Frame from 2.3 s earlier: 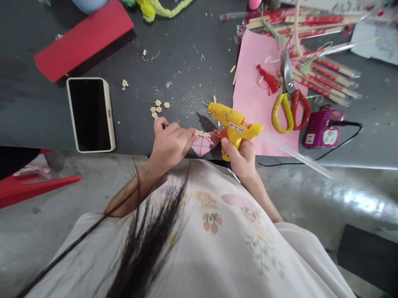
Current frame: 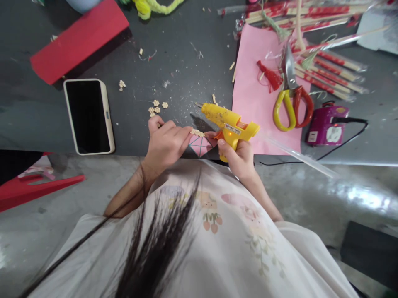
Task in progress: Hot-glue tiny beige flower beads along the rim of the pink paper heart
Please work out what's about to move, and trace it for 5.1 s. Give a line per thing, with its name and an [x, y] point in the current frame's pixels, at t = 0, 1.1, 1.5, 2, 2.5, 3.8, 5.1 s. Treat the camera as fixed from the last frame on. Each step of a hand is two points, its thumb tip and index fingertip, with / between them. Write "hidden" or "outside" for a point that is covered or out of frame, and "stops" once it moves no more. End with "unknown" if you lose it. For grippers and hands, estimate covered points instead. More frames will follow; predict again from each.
yellow hot glue gun: [230, 126] [224, 124] [223, 124] [222, 124] [223, 123] [225, 123] [229, 123]
right hand: [218, 139]/[215, 146] [214, 139]/[210, 145] [214, 139]/[207, 137] [213, 139]/[206, 137] [213, 138]/[206, 136] [215, 135]/[209, 138] [217, 138]/[211, 139]

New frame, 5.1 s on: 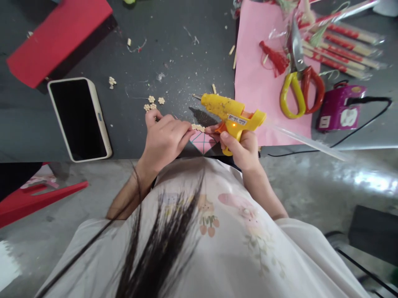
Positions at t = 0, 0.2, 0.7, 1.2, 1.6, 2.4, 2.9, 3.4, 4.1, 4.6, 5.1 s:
yellow hot glue gun: [234, 114] [233, 115] [231, 117] [269, 110] [272, 112] [232, 114] [247, 108] [245, 108] [242, 111] [230, 114] [229, 113]
left hand: [195, 131]/[189, 135] [195, 131]/[189, 134] [196, 131]/[193, 124] [195, 129]/[193, 127] [195, 129]/[193, 127] [197, 129]/[193, 128] [196, 127]/[194, 127] [196, 128]/[194, 127] [196, 129]/[194, 128] [196, 128]/[192, 120] [192, 127]/[193, 121]
right hand: [221, 132]/[215, 133] [220, 134]/[214, 135] [220, 135]/[213, 132] [248, 128]/[239, 124] [251, 129]/[242, 125] [220, 130]/[214, 130] [232, 126]/[225, 123] [230, 124]/[224, 122] [227, 126]/[221, 124] [218, 130]/[212, 130] [218, 130]/[212, 129]

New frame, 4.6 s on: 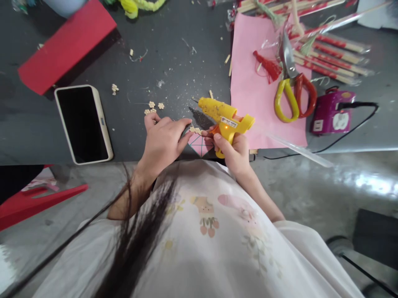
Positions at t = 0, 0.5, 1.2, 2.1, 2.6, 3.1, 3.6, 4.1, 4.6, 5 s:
yellow hot glue gun: [226, 118] [225, 118] [271, 105] [234, 115] [234, 115] [270, 106] [247, 112] [235, 116] stops
left hand: [194, 132]/[191, 124] [191, 131]/[192, 125] [192, 130]/[196, 133] [182, 122]/[194, 127] [187, 134]/[197, 136] [188, 135]/[196, 135] [187, 141]/[198, 135] [193, 143]/[201, 132] [178, 129]/[185, 122] [190, 130]/[195, 120]
right hand: [215, 134]/[209, 133] [215, 133]/[210, 133] [253, 121]/[241, 123] [222, 129]/[218, 131] [222, 131]/[217, 130] [251, 122]/[242, 126] [234, 128]/[227, 126] [224, 130]/[219, 130] stops

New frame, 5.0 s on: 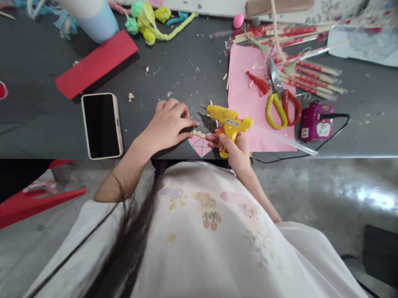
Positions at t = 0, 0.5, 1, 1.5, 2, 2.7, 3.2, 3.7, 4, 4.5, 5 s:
yellow hot glue gun: [230, 121] [230, 120] [222, 122] [223, 122] [223, 122] [228, 123] [227, 123] [227, 123] [227, 124] [231, 123] [244, 117]
left hand: [193, 133]/[197, 125] [199, 134]/[192, 135] [198, 133]/[194, 136] [198, 134]/[192, 134] [186, 130]/[190, 126] [199, 128]/[193, 131] [194, 118]/[193, 119] [164, 83]/[163, 87] [154, 61]/[153, 70] [194, 129]/[196, 124] [198, 134]/[197, 133]
right hand: [221, 133]/[217, 133] [220, 133]/[216, 132] [213, 135]/[209, 138] [214, 135]/[209, 136] [215, 135]/[210, 137] [218, 135]/[213, 136] [218, 136]/[214, 136] [217, 136]/[213, 136] [218, 136]/[214, 137] [222, 135]/[216, 134] [231, 130]/[226, 130]

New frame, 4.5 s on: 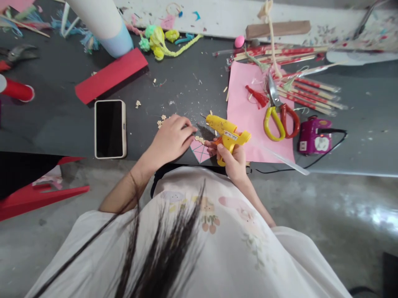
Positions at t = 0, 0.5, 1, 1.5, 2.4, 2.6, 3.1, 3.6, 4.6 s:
yellow hot glue gun: [228, 132] [240, 127] [241, 122] [240, 120] [233, 121] [231, 120] [236, 119] [238, 120] [235, 123]
strip of glued beige flower beads: [200, 139] [203, 142] [204, 143] [207, 144] [209, 144] [208, 144] [205, 144] [205, 144] [204, 148]
left hand: [193, 135]/[196, 131] [197, 141]/[197, 139] [197, 144]/[198, 141] [205, 151]/[200, 143] [210, 145]/[208, 144] [210, 144]/[206, 145] [186, 120]/[187, 125] [202, 147]/[200, 144] [143, 95]/[151, 106]
right hand: [218, 143]/[214, 142] [228, 139]/[223, 138] [214, 142]/[222, 135] [211, 142]/[220, 133] [208, 145]/[216, 139] [206, 144]/[214, 135] [211, 144]/[219, 138] [211, 144]/[218, 134] [210, 147]/[218, 139]

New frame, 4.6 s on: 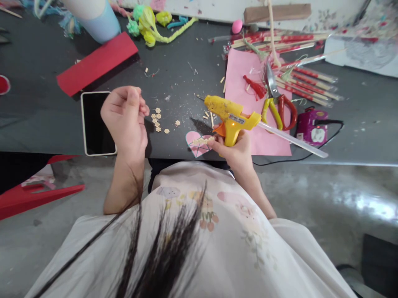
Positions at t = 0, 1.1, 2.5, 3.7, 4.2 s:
yellow hot glue gun: [233, 115] [226, 118] [228, 122] [237, 117] [229, 121]
strip of glued beige flower beads: [200, 142] [204, 142] [201, 146] [208, 139] [202, 140]
left hand: [132, 84]/[142, 98] [205, 137]/[199, 141] [198, 145]/[192, 146] [179, 137]/[173, 143] [196, 143]/[194, 139]

